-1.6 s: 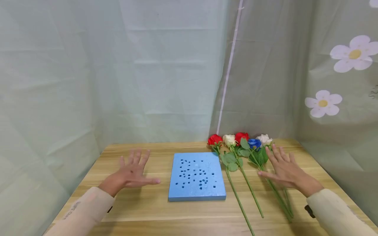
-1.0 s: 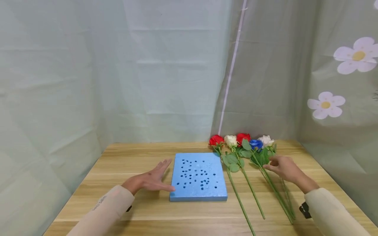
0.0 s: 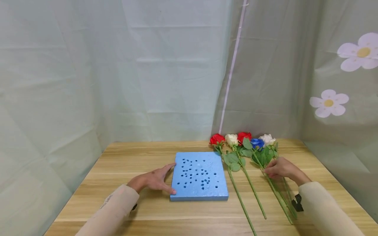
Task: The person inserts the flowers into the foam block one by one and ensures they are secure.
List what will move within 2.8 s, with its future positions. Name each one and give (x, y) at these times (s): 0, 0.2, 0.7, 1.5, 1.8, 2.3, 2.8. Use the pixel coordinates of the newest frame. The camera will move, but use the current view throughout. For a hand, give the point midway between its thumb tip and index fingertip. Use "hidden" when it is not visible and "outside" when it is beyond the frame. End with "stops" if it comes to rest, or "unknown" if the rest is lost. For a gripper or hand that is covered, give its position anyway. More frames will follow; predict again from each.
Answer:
red rose with long stem: (261, 165) (260, 166) (258, 166) (257, 160) (256, 155) (251, 147) (246, 138)
right hand: (260, 172) (259, 174) (256, 177) (254, 169) (251, 164) (247, 157) (240, 149)

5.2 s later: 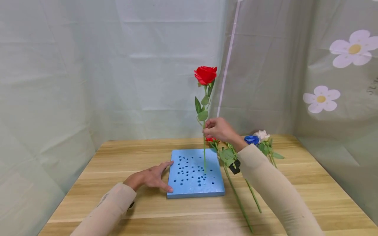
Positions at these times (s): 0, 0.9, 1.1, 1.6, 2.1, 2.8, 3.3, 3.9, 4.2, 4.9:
red rose with long stem: (204, 119) (188, 117) (184, 117) (178, 118) (175, 123) (174, 127) (173, 129) stops
right hand: (198, 132) (181, 130) (178, 131) (172, 131) (170, 136) (167, 141) (167, 144) (167, 142) (168, 142) (181, 140)

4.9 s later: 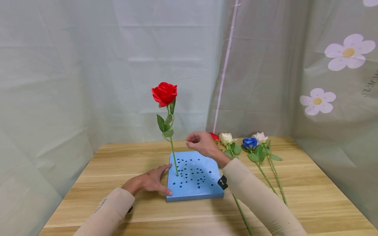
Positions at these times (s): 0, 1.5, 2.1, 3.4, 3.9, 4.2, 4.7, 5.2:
red rose with long stem: (214, 138) (214, 138) (214, 138) (214, 138) (224, 171) (224, 171) (225, 167) (225, 162)
right hand: (180, 143) (212, 147) (219, 155) (221, 175) (218, 177) (219, 177) (220, 171) (220, 166)

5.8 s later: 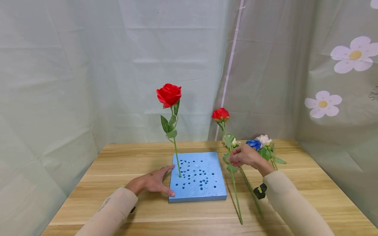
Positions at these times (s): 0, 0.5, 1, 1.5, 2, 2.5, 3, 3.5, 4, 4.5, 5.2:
red rose with long stem: (230, 157) (230, 149) (228, 139) (227, 130) (220, 124) (212, 118) (205, 117) (201, 118) (194, 118) (190, 119) (188, 121)
right hand: (223, 160) (223, 152) (222, 144) (220, 136) (213, 131) (205, 129) (197, 128) (193, 130) (185, 131) (181, 132) (178, 135)

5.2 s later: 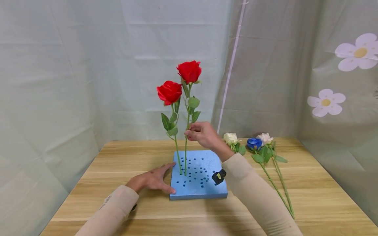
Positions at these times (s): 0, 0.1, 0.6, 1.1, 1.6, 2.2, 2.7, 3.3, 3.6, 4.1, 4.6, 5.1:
right hand: (179, 133) (178, 133) (177, 138) (177, 139) (178, 139) (181, 139) (192, 140) (205, 141) (212, 142) (222, 146) (229, 155) (235, 162)

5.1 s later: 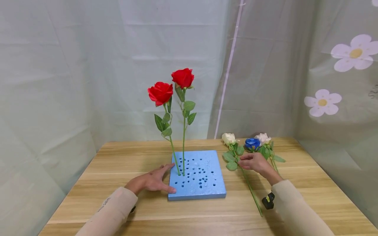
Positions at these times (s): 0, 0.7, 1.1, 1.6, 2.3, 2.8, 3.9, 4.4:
cream white rose with long stem: (241, 167) (241, 167) (240, 167) (238, 167) (237, 159) (237, 150) (236, 134) (231, 129)
right hand: (234, 162) (236, 168) (235, 171) (233, 170) (230, 161) (230, 155) (228, 141) (223, 136)

